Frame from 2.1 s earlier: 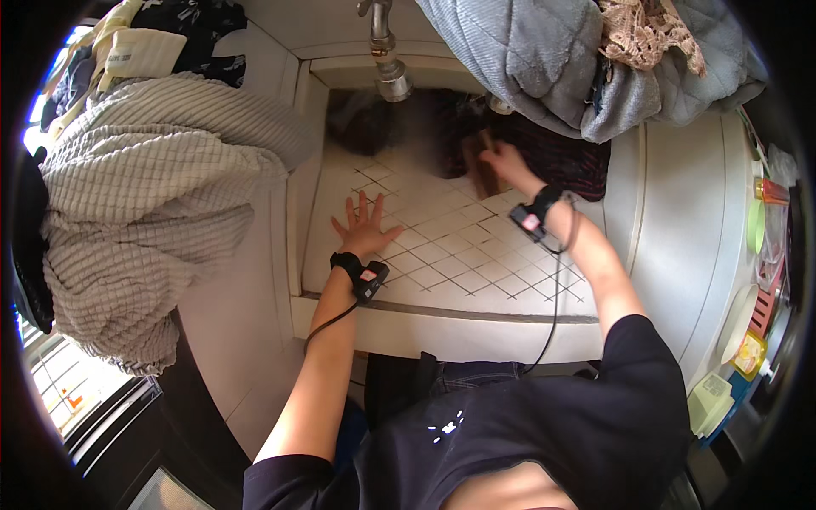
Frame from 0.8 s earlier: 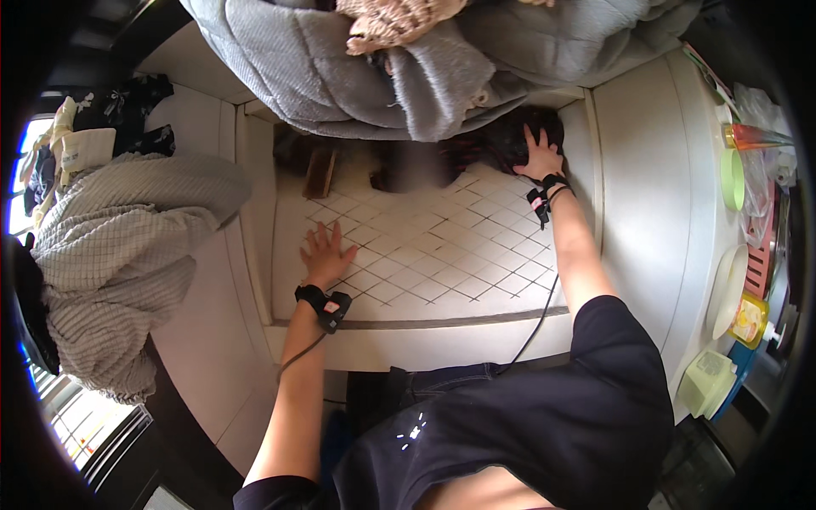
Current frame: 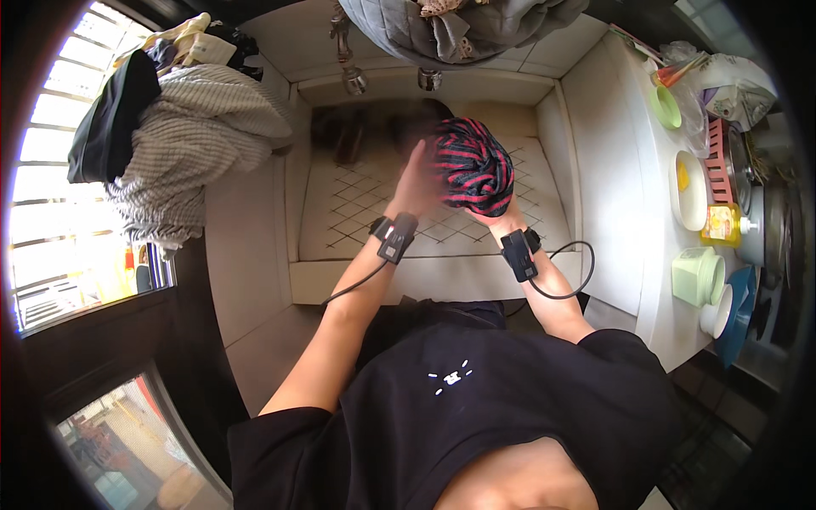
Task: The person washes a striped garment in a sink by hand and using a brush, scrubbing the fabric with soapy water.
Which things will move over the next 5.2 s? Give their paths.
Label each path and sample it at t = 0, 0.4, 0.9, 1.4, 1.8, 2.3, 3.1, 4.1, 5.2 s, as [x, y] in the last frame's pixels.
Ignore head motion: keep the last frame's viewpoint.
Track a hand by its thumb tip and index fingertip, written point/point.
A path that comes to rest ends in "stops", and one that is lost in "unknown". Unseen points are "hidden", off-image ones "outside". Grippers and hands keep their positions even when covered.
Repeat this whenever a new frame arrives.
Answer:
black and red striped shirt: [472, 166] [449, 172] [458, 167] [457, 150] [447, 142] [427, 134] [446, 73] [423, 204] [477, 75]
left hand: [423, 142]/[448, 146] [383, 140]/[391, 148] [381, 165]/[375, 131] [389, 118]/[399, 121] [412, 116]/[419, 130] [348, 99]/[358, 98] outside [383, 185]/[362, 199] outside
right hand: [489, 164]/[465, 150] [496, 157]/[490, 164] [513, 153]/[512, 154] [527, 127]/[512, 120] [446, 176]/[462, 160] [505, 137]/[497, 131] unknown

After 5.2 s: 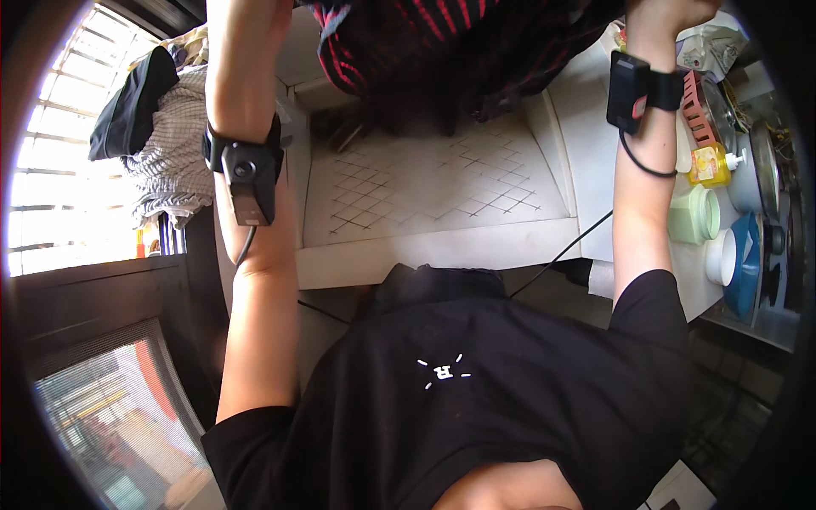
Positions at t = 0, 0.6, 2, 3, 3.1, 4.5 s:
black and red striped shirt: [446, 51] [441, 150] [434, 158] stops
left hand: outside [377, 204]/[388, 193] [371, 210]/[376, 210] [385, 207]/[390, 208] [386, 207]/[390, 208] [412, 233]/[401, 198]

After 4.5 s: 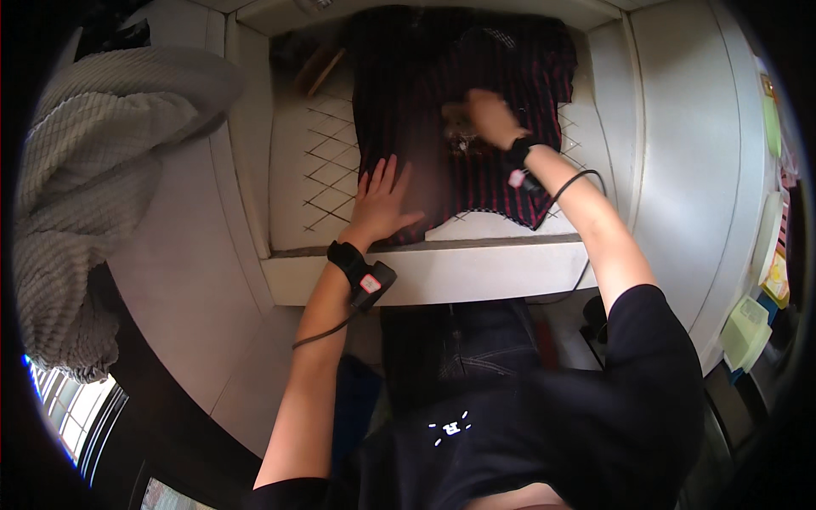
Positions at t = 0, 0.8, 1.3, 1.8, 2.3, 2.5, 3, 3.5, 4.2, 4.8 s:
right hand: [473, 119]/[474, 113] [462, 92]/[457, 64] [427, 114]/[413, 84] [451, 190]/[433, 156] [409, 161]/[404, 124] [504, 135]/[495, 105] [469, 89]/[471, 62] [487, 150]/[470, 119] [492, 129]/[481, 101] [323, 76]/[296, 66]

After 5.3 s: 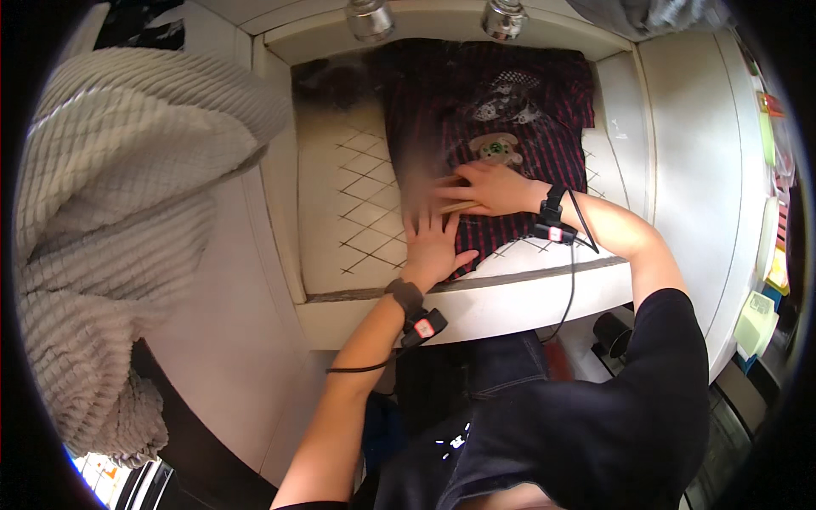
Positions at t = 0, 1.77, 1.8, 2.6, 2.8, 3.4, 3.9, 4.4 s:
wooden scrub brush: [459, 191] [541, 118] [529, 124] [534, 99] [533, 90] [567, 116] [581, 133] [585, 133]
black and red striped shirt: [491, 143] [490, 141] [491, 142] [490, 109] [485, 97] [487, 108] [495, 115] [493, 116]
left hand: [473, 252]/[455, 204] [459, 272]/[468, 238] [458, 273]/[467, 237] [500, 210]/[502, 189] [489, 183]/[490, 165] [472, 208]/[477, 193] [469, 213]/[475, 197] [462, 221]/[468, 206]
right hand: [463, 197]/[437, 176] [534, 132]/[523, 109] [526, 142]/[516, 121] [532, 110]/[526, 85] [529, 102]/[527, 80] [560, 129]/[554, 104] [572, 147]/[566, 116] [577, 146]/[574, 117]

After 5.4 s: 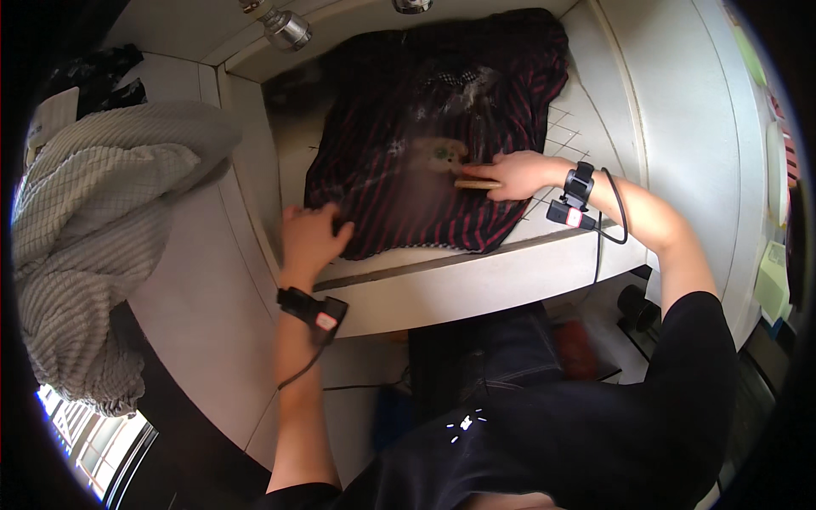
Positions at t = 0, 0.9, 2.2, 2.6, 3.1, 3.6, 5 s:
wooden scrub brush: [477, 177] [485, 78] [535, 64] [541, 83] [560, 139] [543, 59] [602, 114]
black and red striped shirt: [431, 140] [400, 129] [398, 97] [507, 58] [599, 85] [492, 108] [409, 133]
left hand: [357, 229]/[348, 212] [434, 265]/[445, 263] [348, 224]/[347, 213] [398, 204]/[409, 183] [332, 264]/[333, 245] [473, 189]/[463, 176] [447, 239]/[454, 212]
right hand: [497, 192]/[470, 165] [489, 94]/[466, 72] [526, 78]/[538, 65] [538, 103]/[548, 86] [557, 161]/[556, 142] [532, 67]/[542, 71] [602, 110]/[590, 105]

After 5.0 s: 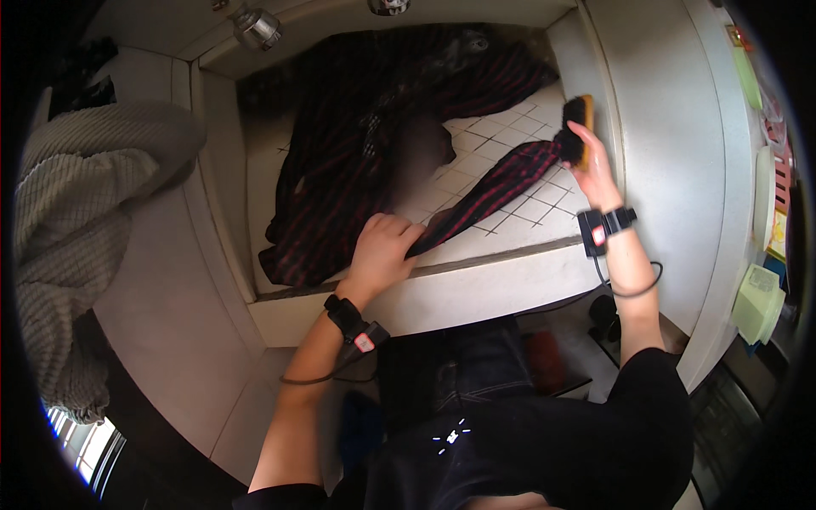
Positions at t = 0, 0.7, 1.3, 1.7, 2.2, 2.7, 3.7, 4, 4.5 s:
wooden scrub brush: [579, 130] [473, 48] [515, 107] [502, 109] [544, 118] [477, 138] [554, 180] stops
black and red striped shirt: [363, 147] [357, 107] [352, 137] [331, 155] [314, 165] [354, 171] [426, 183] stops
pale green plastic container: [757, 303] [757, 303] [757, 303] [757, 303] [757, 303] [757, 303] [755, 293] [750, 286] [620, 255]
left hand: [408, 251]/[417, 224] [318, 207]/[313, 189] [381, 247]/[380, 219] [395, 237]/[372, 190] [401, 234]/[375, 189] unknown
right hand: [580, 125]/[567, 120] [466, 41]/[456, 39] [512, 125]/[520, 110] [509, 131]/[517, 100] [540, 132]/[548, 119] [473, 162]/[483, 113] [761, 323]/[776, 318] [745, 321]/[759, 318] [625, 304]/[636, 291]

